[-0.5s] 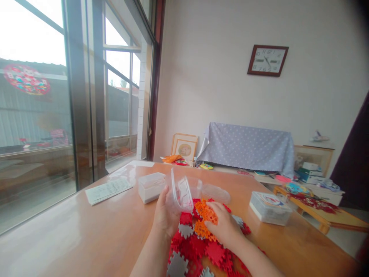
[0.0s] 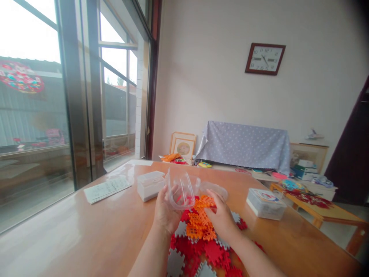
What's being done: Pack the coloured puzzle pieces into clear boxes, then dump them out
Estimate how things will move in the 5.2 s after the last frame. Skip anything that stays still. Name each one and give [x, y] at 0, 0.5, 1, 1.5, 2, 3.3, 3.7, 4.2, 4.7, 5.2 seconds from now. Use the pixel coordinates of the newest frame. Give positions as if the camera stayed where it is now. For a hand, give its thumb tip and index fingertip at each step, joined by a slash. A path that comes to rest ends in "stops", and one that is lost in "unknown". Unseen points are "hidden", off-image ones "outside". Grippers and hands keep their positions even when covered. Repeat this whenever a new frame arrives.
clear oblong plastic tub: [181, 191] [190, 193] [245, 217] [302, 250] [314, 253] stops
bunch of orange puzzle pieces: [201, 218] [201, 218] [201, 218] [201, 218] [201, 218] [214, 210] [210, 212] [209, 203] [209, 203] [214, 216]
pile of red and grey puzzle pieces: [202, 248] [202, 248] [202, 248] [202, 248] [202, 248] [202, 248] [202, 248] [208, 253] [214, 258] [215, 247]
left hand: [168, 187]/[178, 186] [177, 188]/[191, 188] [201, 201]/[202, 196] [213, 233]/[212, 217] [196, 216]/[195, 217] [177, 199]/[176, 197] [169, 198]/[166, 197] [187, 221]/[183, 209] [169, 199]/[168, 193] [180, 203]/[179, 196]
right hand: [210, 208]/[208, 191] [210, 205]/[208, 198] [259, 221]/[254, 213] [315, 246]/[315, 243] [251, 216]/[246, 210] [222, 211]/[218, 203] [218, 212]/[215, 203] [203, 244]/[198, 218] [210, 222]/[203, 219] [217, 211]/[215, 203]

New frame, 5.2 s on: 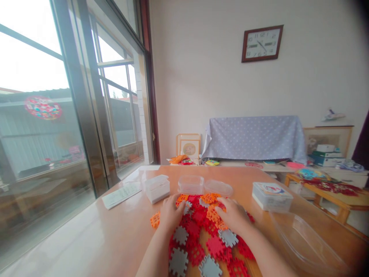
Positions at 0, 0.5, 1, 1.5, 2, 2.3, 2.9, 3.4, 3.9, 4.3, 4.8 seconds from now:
clear lidded box with picture label: [272, 197] [272, 197] [272, 197] [272, 197] [266, 195] [265, 195] [260, 195] [250, 188] [202, 196] stops
pile of red and grey puzzle pieces: [203, 239] [204, 230] [208, 233] stops
left hand: [182, 203]/[181, 196] [185, 212]/[189, 206] [188, 208]/[186, 199] [191, 206]/[191, 201] [191, 208]/[192, 203] [191, 209]/[193, 204] [192, 209]/[194, 204] [195, 208]/[194, 200] [207, 218]/[186, 187] [204, 207]/[186, 187] [206, 209]/[190, 190]
right hand: [218, 208]/[216, 201] [223, 213]/[218, 213] [232, 199]/[230, 192] [243, 187]/[245, 181] [255, 187]/[273, 181] [259, 191]/[270, 180] [251, 190]/[267, 182] [244, 184]/[258, 171] [200, 199]/[210, 176] [226, 191]/[225, 189] [216, 193]/[216, 197]

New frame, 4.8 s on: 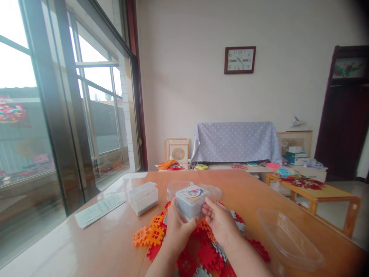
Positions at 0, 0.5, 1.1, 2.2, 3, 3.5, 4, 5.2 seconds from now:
clear lidded box with picture label: [192, 202] [193, 202] [195, 202] [186, 200] [188, 200] [176, 193] [183, 197] [229, 183]
bunch of grey lattice puzzle pieces: hidden hidden hidden [188, 209] [199, 223] stops
left hand: [197, 216]/[180, 196] [198, 218]/[181, 196] [197, 220]/[181, 196] [190, 211]/[174, 197] [186, 216]/[174, 195] [177, 203]/[164, 193] [170, 201]/[176, 198] [173, 200]/[175, 201]
right hand: [207, 198]/[207, 201] [208, 198]/[210, 202] [210, 198]/[211, 203] [207, 201]/[206, 200] [214, 202]/[212, 200] [210, 197]/[203, 197] [206, 197]/[203, 196] [238, 187]/[237, 190]

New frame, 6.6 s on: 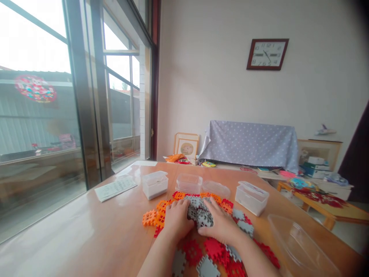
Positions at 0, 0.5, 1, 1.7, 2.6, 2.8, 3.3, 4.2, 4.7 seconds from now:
bunch of grey lattice puzzle pieces: [199, 213] [197, 204] [198, 210] [204, 214] [204, 214] [204, 214] [212, 211] [205, 219] [200, 210]
pile of red and grey puzzle pieces: [205, 248] [205, 248] [205, 248] [205, 248] [209, 240] [208, 239] [212, 237] [207, 232] [208, 225]
left hand: [192, 223]/[193, 206] [186, 197]/[185, 201] [182, 200]/[181, 195] [161, 188]/[161, 185] unknown
right hand: [204, 230]/[205, 201] [207, 206]/[208, 195] [212, 197]/[216, 188] [221, 202]/[220, 193] [177, 276]/[174, 229] [179, 265]/[175, 229] [191, 230]/[189, 202] [213, 203]/[212, 197] [196, 221]/[196, 206]

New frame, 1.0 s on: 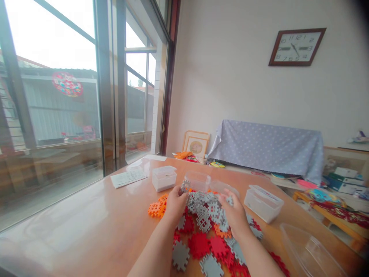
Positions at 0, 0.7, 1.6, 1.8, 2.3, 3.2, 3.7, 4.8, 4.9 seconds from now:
bunch of grey lattice puzzle pieces: [205, 207] [211, 211] [211, 211] [211, 211] [219, 210] [211, 217] [206, 207] [208, 218] [209, 218]
pile of red and grey puzzle pieces: [208, 245] [208, 245] [214, 238] [213, 237] [217, 236] [213, 230] [214, 223] stops
left hand: [190, 195]/[189, 190] [170, 181]/[170, 179] unknown
right hand: [220, 197]/[225, 188] [229, 202]/[229, 193] [181, 264]/[180, 221] [184, 255]/[181, 221] [197, 225]/[196, 198] [221, 202]/[220, 196] [202, 217]/[203, 203] [202, 216]/[204, 204] [203, 213]/[205, 203]

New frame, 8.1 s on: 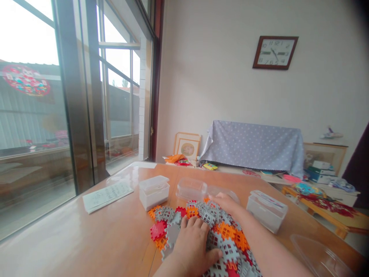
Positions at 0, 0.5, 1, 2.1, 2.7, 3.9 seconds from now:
bunch of grey lattice puzzle pieces: [216, 232] [215, 234] [214, 251] [218, 254] [218, 254] [241, 268]
pile of red and grey puzzle pieces: [205, 243] [206, 247] [206, 253] [205, 250] [208, 258] [210, 253]
left hand: [225, 258]/[212, 238] [226, 259]/[211, 238] [192, 205]/[193, 204] [204, 233]/[204, 226] [201, 221]/[201, 210] outside/[244, 258]
right hand: [210, 196]/[216, 205] [210, 210]/[209, 205] [204, 213]/[202, 210] [209, 201]/[215, 213] [202, 197]/[209, 207] [228, 211]/[231, 216]

